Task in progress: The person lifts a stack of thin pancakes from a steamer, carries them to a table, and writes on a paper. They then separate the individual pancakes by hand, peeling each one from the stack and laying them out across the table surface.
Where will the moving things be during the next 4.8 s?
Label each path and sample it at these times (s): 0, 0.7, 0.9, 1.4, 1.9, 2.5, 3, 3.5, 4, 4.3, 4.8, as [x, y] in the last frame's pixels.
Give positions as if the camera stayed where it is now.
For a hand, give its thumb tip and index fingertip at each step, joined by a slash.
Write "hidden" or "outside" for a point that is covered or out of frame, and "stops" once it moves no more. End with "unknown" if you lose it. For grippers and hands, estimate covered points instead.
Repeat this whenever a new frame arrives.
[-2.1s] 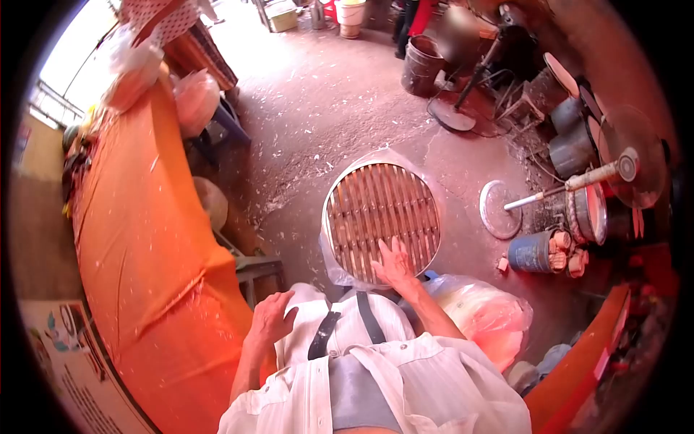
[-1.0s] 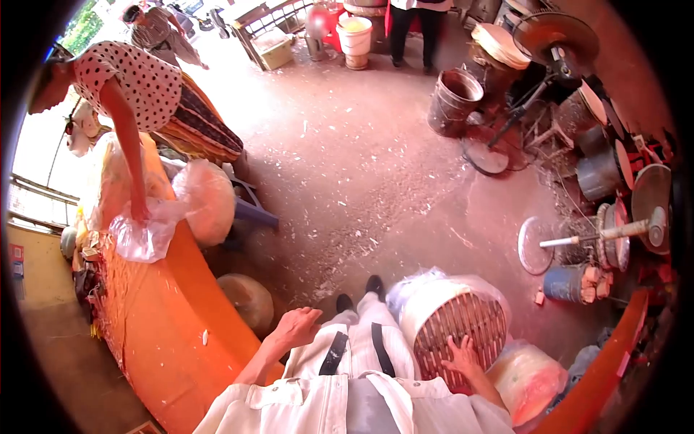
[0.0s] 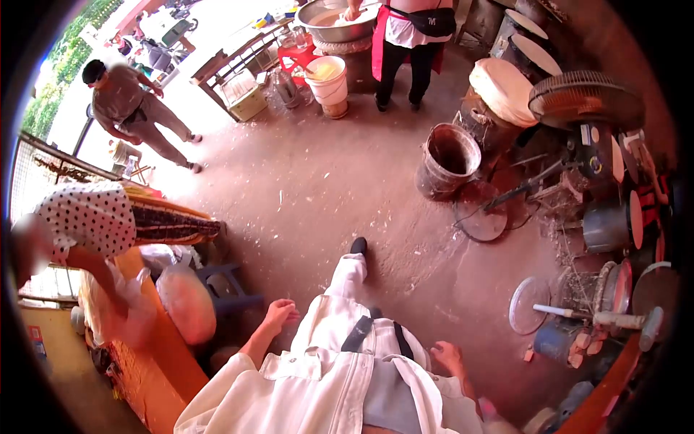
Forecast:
flat wooden stick: hidden hidden [467, 105] [468, 104] [473, 97] [488, 78] [477, 94] [481, 81] stops
left hand: [293, 304]/[295, 303] [330, 173]/[329, 177] [354, 155]/[353, 159] [462, 98]/[460, 106] [471, 91]/[470, 99] [485, 73]/[485, 79] [474, 89]/[468, 93] [480, 54]/[489, 70] [478, 52]/[483, 70] [481, 51]/[486, 65] [495, 49]/[500, 59]
right hand: [433, 350]/[437, 343] [439, 266]/[442, 263] [461, 232]/[463, 230] [484, 137]/[484, 141] [502, 120]/[487, 111] [516, 111]/[500, 99] [527, 113]/[516, 102] [532, 120]/[523, 114] [539, 122]/[531, 118] [540, 116]/[531, 114] [531, 108]/[531, 113]

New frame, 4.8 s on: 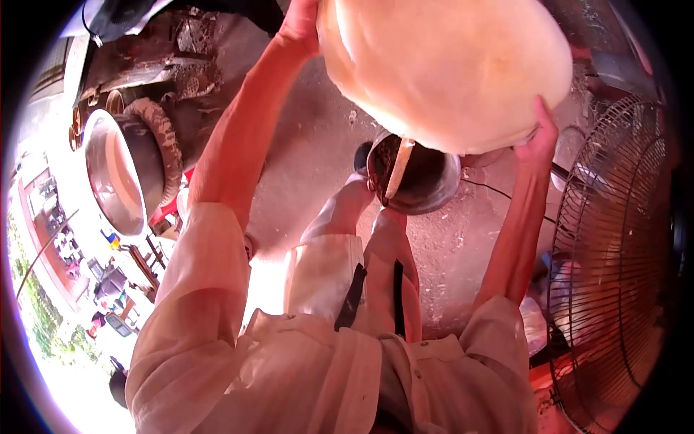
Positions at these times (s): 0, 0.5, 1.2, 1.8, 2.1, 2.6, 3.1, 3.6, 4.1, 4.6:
stack of thin pancakes: [445, 65] [317, 129] [279, 296] [217, 314] [187, 306] [164, 303] [145, 302] [157, 289] stops
left hand: outside [192, 228]/[210, 184] [262, 358]/[261, 333] [215, 364]/[214, 345] [190, 353]/[189, 336] [170, 343]/[169, 329] [152, 333]/[152, 324] [185, 321]/[188, 315] [206, 320]/[211, 316] [211, 315]/[214, 312]
right hand: [536, 97]/[529, 83] [469, 148]/[459, 119] [300, 304]/[294, 271] [209, 325]/[207, 300] [168, 311]/[169, 295] [138, 302]/[142, 291] [123, 303]/[126, 296] [142, 271]/[146, 260] [166, 262]/[170, 257] [133, 255]/[133, 252]

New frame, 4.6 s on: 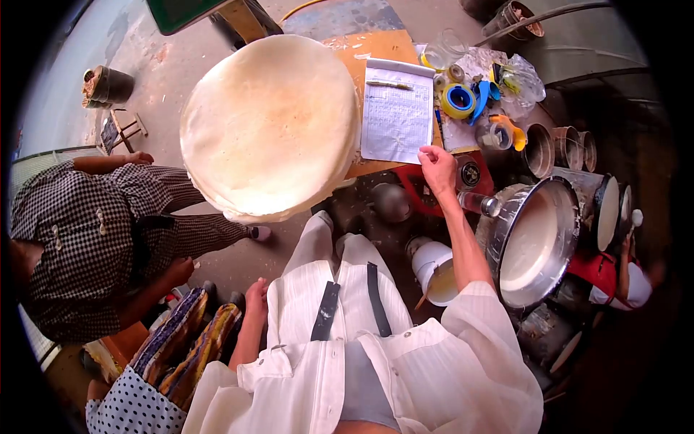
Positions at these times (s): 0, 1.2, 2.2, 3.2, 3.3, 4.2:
stack of thin pancakes: [270, 127] [270, 127] [270, 127] [270, 127] [270, 127] [262, 143]
white pen: [388, 85] [401, 136] [398, 134] [410, 123] [411, 111] hidden
left hand: [261, 279]/[266, 281] [269, 294]/[275, 297] [270, 289]/[275, 292] [258, 264]/[262, 266] [238, 245]/[245, 242] [170, 179]/[198, 155]
right hand: [421, 154]/[423, 149] [390, 129]/[394, 129] [389, 128]/[393, 130] [410, 116]/[409, 116] [402, 112]/[405, 114] [316, 117]/[325, 100]

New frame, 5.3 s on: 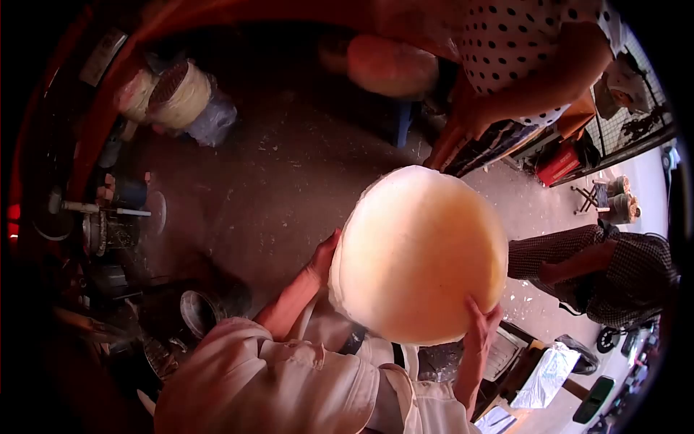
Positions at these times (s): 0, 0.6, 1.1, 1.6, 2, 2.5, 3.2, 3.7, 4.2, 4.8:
stack of thin pancakes: [419, 255] [292, 82] [253, 26] outside outside outside stops
left hand: [337, 228]/[364, 232] [220, 103]/[238, 98] [200, 41]/[211, 37] outside outside outside outside outside outside outside
right hand: [470, 297]/[476, 288] [321, 47]/[329, 45] outside outside outside outside outside outside outside outside

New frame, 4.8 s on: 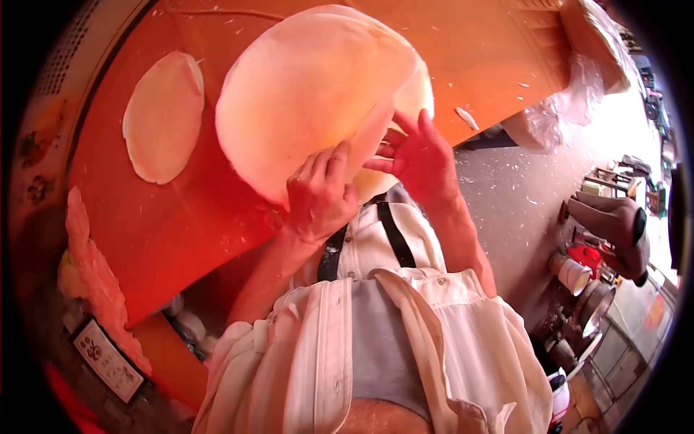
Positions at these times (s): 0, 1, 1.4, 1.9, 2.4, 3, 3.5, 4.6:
thin round pancake: [309, 103] [144, 216] stops
thin round pancake: hidden [324, 106] [324, 105] [285, 77] [118, 129] stops
thin round pancake: hidden hidden hidden hidden hidden [300, 96] [170, 173] [166, 187]
left hand: [344, 172]/[345, 141] [363, 188]/[350, 157] [350, 165]/[356, 147] [221, 97]/[225, 88] [160, 156]/[145, 147] [351, 130]/[348, 99] [154, 248]/[149, 246] [381, 119]/[385, 111]
right hand: [425, 110]/[378, 109] [414, 122]/[408, 130] [416, 136]/[412, 136] [407, 150]/[412, 139] [395, 133]/[404, 121] [390, 119]/[383, 113] [432, 133]/[427, 130] [400, 118]/[404, 119]

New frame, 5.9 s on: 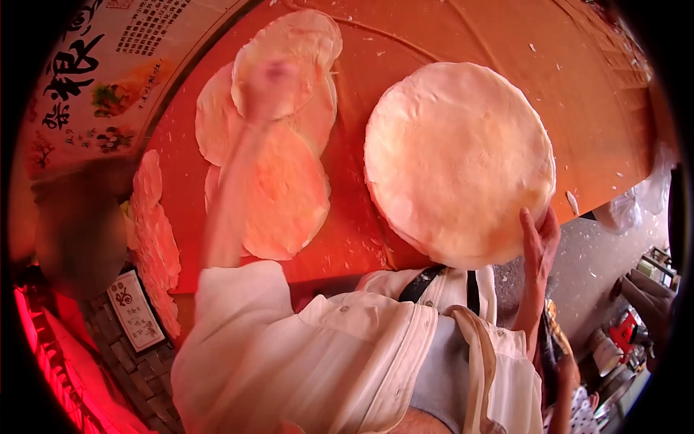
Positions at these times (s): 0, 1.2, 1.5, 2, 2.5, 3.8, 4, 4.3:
thin round pancake: hidden [434, 130] [270, 64] [277, 71] [277, 71] hidden hidden hidden
thin round pancake: hidden hidden hidden [432, 131] [324, 135] [297, 201] stops
thin round pancake: hidden hidden hidden hidden hidden [474, 163] [468, 160] [394, 159]
left hand: [293, 71]/[291, 60] [430, 96]/[444, 76] [158, 16]/[157, 7] [466, 152]/[464, 146] [265, 105]/[276, 92] [500, 208]/[506, 192] [503, 204]/[508, 190] [325, 159]/[318, 141]
right hand: [524, 210]/[532, 197] [521, 219]/[525, 206] [519, 217]/[523, 205] [485, 211]/[489, 189] [529, 224]/[538, 214] [543, 220]/[535, 217] [518, 230]/[517, 223] [517, 229]/[517, 220]

